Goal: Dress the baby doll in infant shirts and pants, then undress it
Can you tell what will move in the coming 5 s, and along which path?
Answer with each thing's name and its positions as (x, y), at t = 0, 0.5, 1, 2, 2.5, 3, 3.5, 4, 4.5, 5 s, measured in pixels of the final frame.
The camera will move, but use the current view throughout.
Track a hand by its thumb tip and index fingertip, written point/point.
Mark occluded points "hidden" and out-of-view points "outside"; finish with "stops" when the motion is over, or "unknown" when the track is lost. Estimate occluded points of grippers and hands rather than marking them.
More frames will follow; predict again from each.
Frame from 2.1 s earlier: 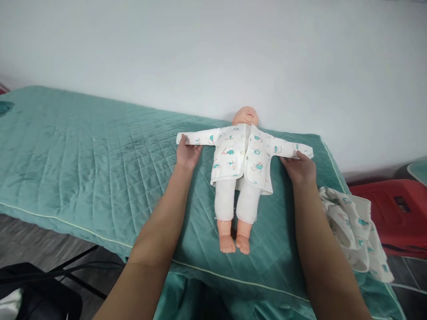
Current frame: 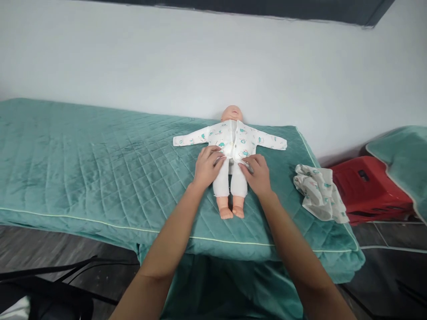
white printed infant shirt: (232, 141) (233, 145) (234, 151) stops
white printed infant pants: (320, 193) (320, 193) (320, 192) (303, 214) (303, 243) hidden (265, 274) (261, 224) (261, 239) (258, 236)
left hand: (224, 159)/(224, 156) (183, 154)/(184, 161) unknown
right hand: (241, 166)/(240, 162) (271, 167)/(270, 170) (314, 193)/(326, 195) (323, 217)/(316, 205) unknown

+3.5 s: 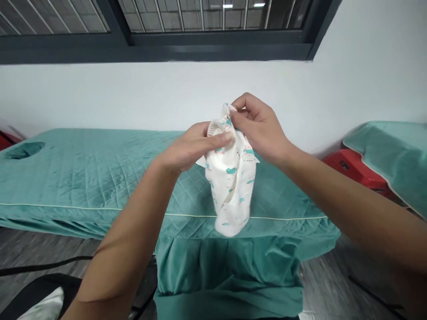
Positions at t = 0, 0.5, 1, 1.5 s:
white printed infant pants: (230, 171) (238, 173) (236, 175) (239, 183)
left hand: (231, 134)/(229, 141) (237, 143)/(238, 146) (247, 149)/(244, 151) (248, 173)/(251, 161)
right hand: (227, 103)/(232, 119) (244, 130)/(249, 135) (239, 133)/(244, 139) (243, 139)/(246, 140)

